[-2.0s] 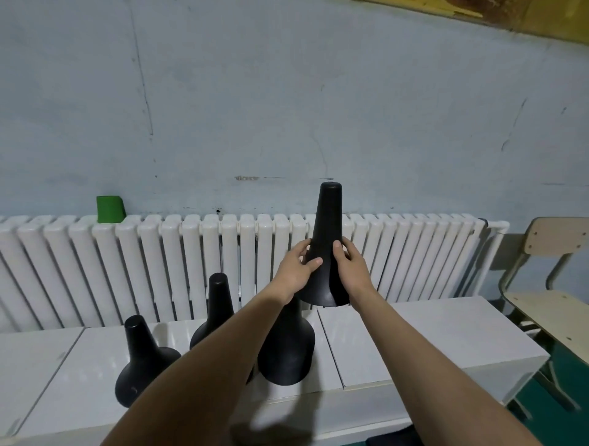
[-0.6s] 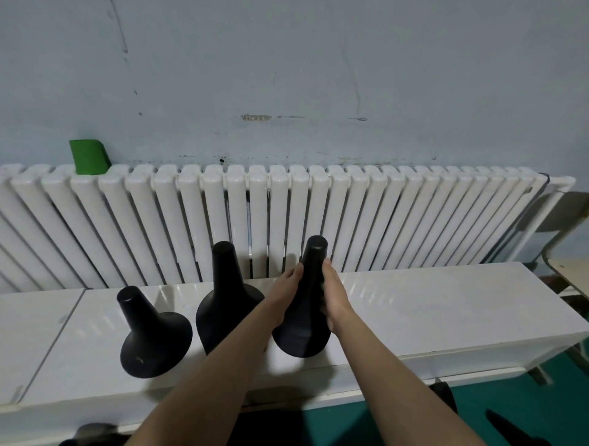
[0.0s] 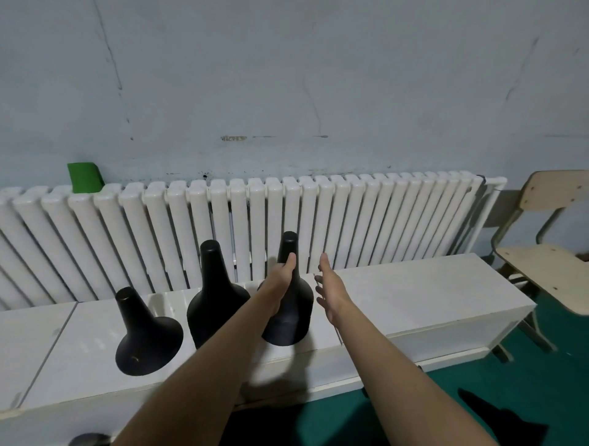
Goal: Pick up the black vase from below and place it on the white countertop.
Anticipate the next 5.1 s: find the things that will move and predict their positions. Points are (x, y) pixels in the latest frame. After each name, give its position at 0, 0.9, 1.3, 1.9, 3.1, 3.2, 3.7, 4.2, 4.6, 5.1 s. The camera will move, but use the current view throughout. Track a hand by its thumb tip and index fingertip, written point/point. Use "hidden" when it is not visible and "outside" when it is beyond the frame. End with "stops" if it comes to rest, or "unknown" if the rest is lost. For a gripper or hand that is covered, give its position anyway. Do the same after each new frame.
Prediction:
black cone-shaped vase: (504, 422) (504, 422) (504, 422) (504, 422) (513, 427) (510, 427) (506, 413) (492, 365) (454, 309) (396, 275)
left hand: (292, 253)/(293, 268) (455, 293)/(437, 305) (498, 323)/(477, 333) (534, 367)/(509, 370) (500, 407)/(492, 417) (495, 406)/(486, 415) (510, 395)/(487, 390) (513, 360)/(490, 342) (477, 313)/(463, 290) (411, 265)/(410, 242)
right hand: (324, 257)/(317, 266) (519, 316)/(500, 324) (584, 368)/(560, 379) outside/(586, 429) (534, 437)/(528, 441) (532, 443)/(525, 444) (548, 440)/(537, 434) (535, 387)/(528, 390) (495, 322)/(500, 324) (419, 253)/(402, 256)

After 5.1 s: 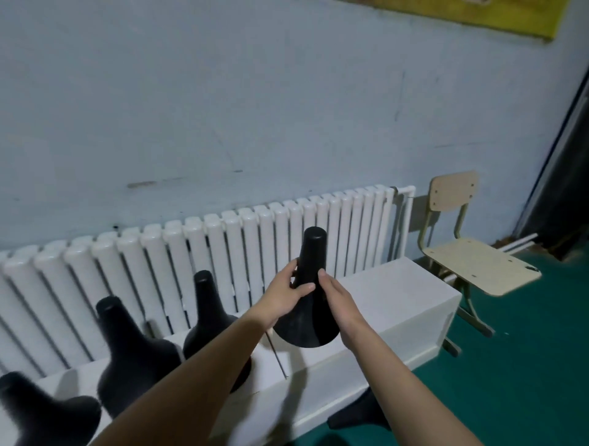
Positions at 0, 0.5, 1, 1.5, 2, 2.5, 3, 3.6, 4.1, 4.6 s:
black cone-shaped vase: (309, 294) (255, 247) (193, 260) (209, 305) (212, 321) (212, 315) stops
left hand: (312, 282)/(310, 260) (240, 232)/(247, 210) (173, 246)/(180, 231) (191, 276)/(204, 284) (193, 289)/(206, 294) (213, 305)/(217, 322) (289, 292)/(290, 307) (353, 328)/(351, 342) (357, 353)/(355, 366) (359, 381)/(359, 392)
right hand: (316, 270)/(305, 275) (256, 221)/(245, 223) (188, 233)/(181, 236) (208, 264)/(199, 274) (212, 282)/(206, 291) (232, 293)/(230, 305) (324, 291)/(324, 303) (403, 333)/(400, 348) (406, 360)/(404, 377) (406, 378)/(403, 396)

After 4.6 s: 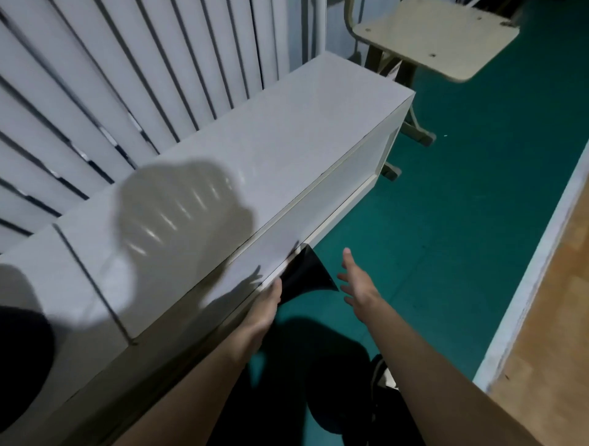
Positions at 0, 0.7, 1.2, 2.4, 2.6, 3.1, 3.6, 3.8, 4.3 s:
black cone-shaped vase: (303, 275) (301, 278) (301, 280) (273, 309) (214, 321) outside hidden hidden hidden
left hand: (277, 278)/(282, 285) (270, 288)/(274, 292) (271, 291)/(276, 294) (219, 351)/(200, 318) (161, 392)/(131, 350) outside unknown
right hand: (344, 248)/(341, 264) (325, 261)/(322, 272) (321, 266)/(317, 276) (338, 293)/(336, 299) (284, 307)/(280, 319) outside unknown

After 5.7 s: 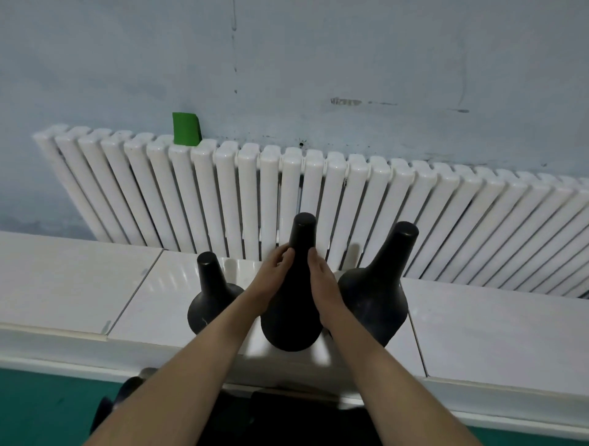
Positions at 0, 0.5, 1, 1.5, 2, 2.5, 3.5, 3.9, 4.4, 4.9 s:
black cone-shaped vase: hidden hidden hidden hidden outside outside outside outside outside (343, 428)
left hand: (293, 250)/(299, 248) (294, 267)/(297, 268) (331, 321)/(333, 330) (346, 378)/(349, 393) (353, 422)/(343, 437) (357, 445)/outside outside outside (343, 414)/(334, 420) (322, 400)/(319, 384)
right hand: (307, 246)/(297, 254) (317, 266)/(304, 274) (365, 330)/(353, 334) (402, 397)/(386, 401) outside outside outside outside outside outside/(363, 432)

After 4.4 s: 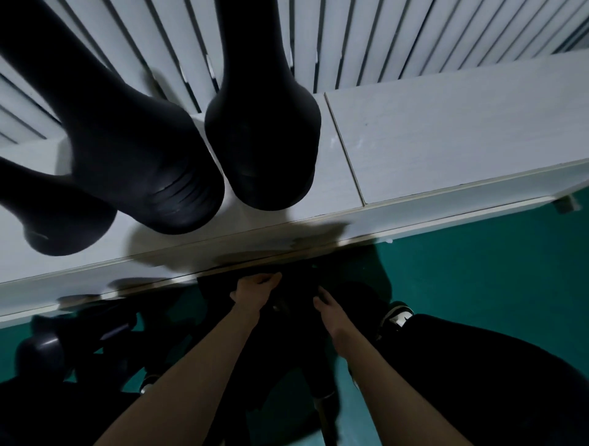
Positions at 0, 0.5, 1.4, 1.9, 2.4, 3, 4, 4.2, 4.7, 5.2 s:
black cone-shaped vase: (294, 302) (276, 287) (235, 230) outside outside outside (11, 192) outside (9, 197) (9, 197)
left hand: (279, 272)/(274, 279) (243, 271)/(242, 254) (220, 270)/(197, 209) (27, 272)/outside outside outside (12, 206)/outside outside outside unknown
right hand: (315, 298)/(317, 289) (304, 314)/(298, 284) (228, 254)/(242, 197) outside/(46, 131) outside outside outside/(15, 167) outside/(14, 177) outside outside

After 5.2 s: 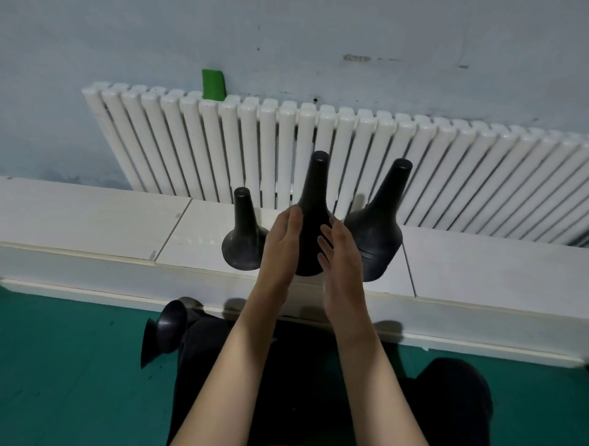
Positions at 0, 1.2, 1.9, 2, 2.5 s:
left hand: (298, 210)/(312, 211) (418, 283)/(424, 288) (422, 343)/(432, 352) (421, 346)/(430, 354) (415, 358)/(414, 367)
right hand: (332, 224)/(325, 216) (454, 318)/(445, 309) (460, 391)/(449, 383) (456, 395)/(446, 389) (445, 396)/(433, 397)

